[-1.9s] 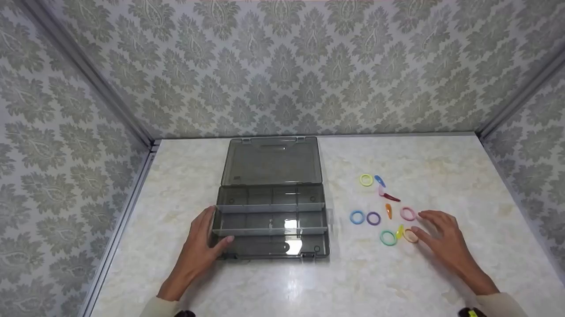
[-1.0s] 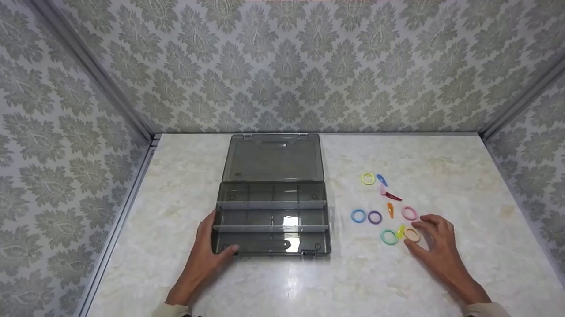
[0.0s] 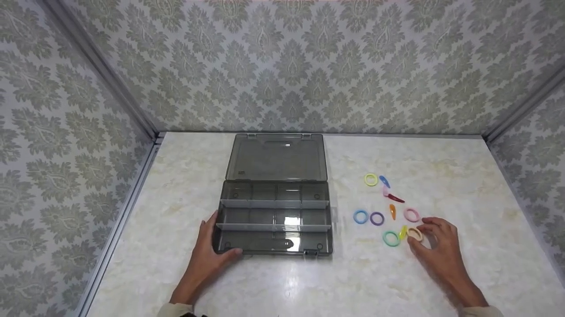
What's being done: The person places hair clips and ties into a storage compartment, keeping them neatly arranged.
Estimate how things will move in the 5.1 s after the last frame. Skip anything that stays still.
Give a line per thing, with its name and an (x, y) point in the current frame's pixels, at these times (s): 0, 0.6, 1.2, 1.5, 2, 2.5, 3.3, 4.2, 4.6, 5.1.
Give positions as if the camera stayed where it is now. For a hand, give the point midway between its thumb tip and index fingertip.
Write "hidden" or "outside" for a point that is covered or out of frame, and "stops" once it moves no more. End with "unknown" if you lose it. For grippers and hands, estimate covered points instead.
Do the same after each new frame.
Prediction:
peach hair tie: (415, 234) (401, 215) (383, 201) (375, 198) (367, 190) (355, 186) (337, 184) (301, 187) (281, 194) (264, 202)
right hand: (407, 233) (394, 213) (376, 199) (368, 197) (359, 189) (347, 185) (331, 184) (294, 185) (276, 193) (259, 201)

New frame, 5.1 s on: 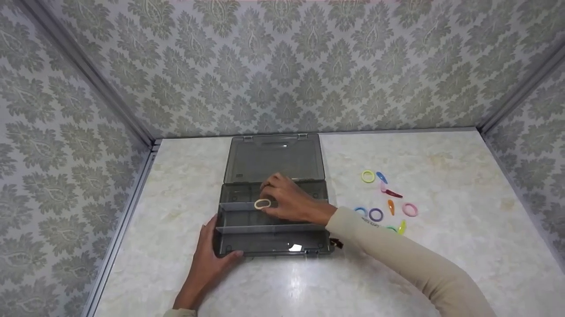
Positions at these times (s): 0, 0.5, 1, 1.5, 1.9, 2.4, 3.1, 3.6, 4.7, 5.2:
peach hair tie: (262, 204) (255, 211) (242, 216) (237, 218) stops
right hand: (258, 203) (250, 210) (236, 217) (230, 218) (230, 219) (227, 218) (244, 213) (262, 205) (308, 195) (330, 197)

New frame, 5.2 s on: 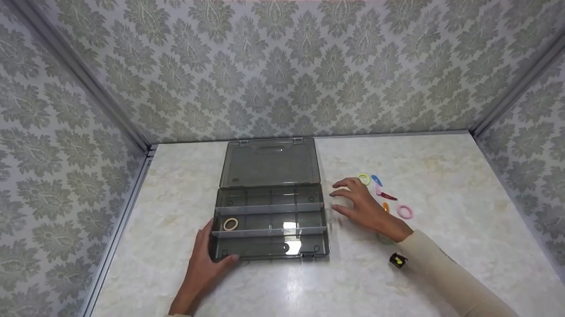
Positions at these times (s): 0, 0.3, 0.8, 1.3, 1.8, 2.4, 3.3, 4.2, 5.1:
pink hair tie: (404, 212) (404, 212) (404, 212) (404, 212) (404, 212) (405, 212) (403, 209) (357, 196) (321, 191)
right hand: (326, 200) (341, 201) (364, 196) (384, 198) (395, 208) (397, 210) (394, 206) (350, 193) (315, 189)

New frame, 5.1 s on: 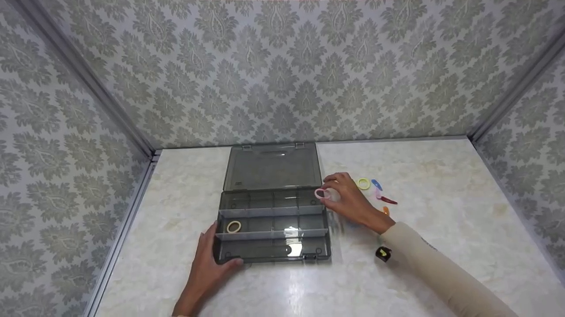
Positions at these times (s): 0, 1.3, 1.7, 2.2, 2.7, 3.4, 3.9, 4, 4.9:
pink hair tie: (322, 194) (277, 213) (270, 214) (264, 221) (259, 225) (250, 225) stops
right hand: (316, 193) (271, 212) (264, 213) (257, 221) (251, 225) (244, 225) (245, 224) (246, 224) (292, 195)

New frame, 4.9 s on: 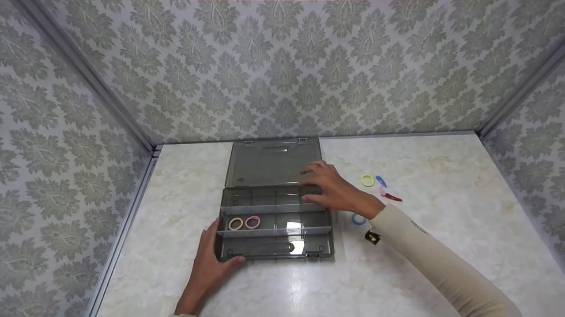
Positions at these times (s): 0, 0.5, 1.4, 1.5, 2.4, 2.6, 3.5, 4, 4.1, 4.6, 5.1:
yellow hair tie: (367, 180) (367, 180) (367, 180) (367, 180) (368, 180) (368, 180) (357, 184) (343, 188) (338, 192) (320, 206) (301, 214)
right hand: (295, 192) (329, 175) (350, 178) (351, 178) (361, 179) (362, 179) (352, 182) (337, 188) (331, 192) (314, 205) (296, 214)

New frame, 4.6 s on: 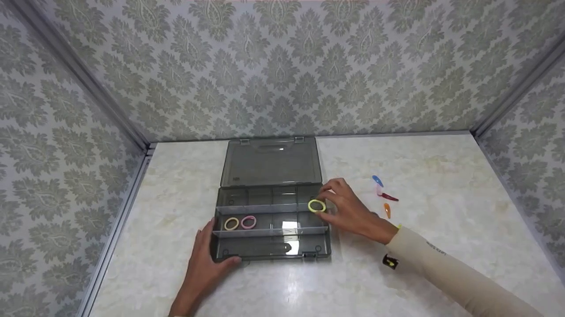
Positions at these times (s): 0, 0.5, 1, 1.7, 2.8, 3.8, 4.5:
yellow hair tie: (317, 206) (298, 214) (284, 218) (274, 220) (265, 222) stops
right hand: (311, 205) (292, 214) (278, 218) (267, 220) (261, 221) (287, 214) (316, 211)

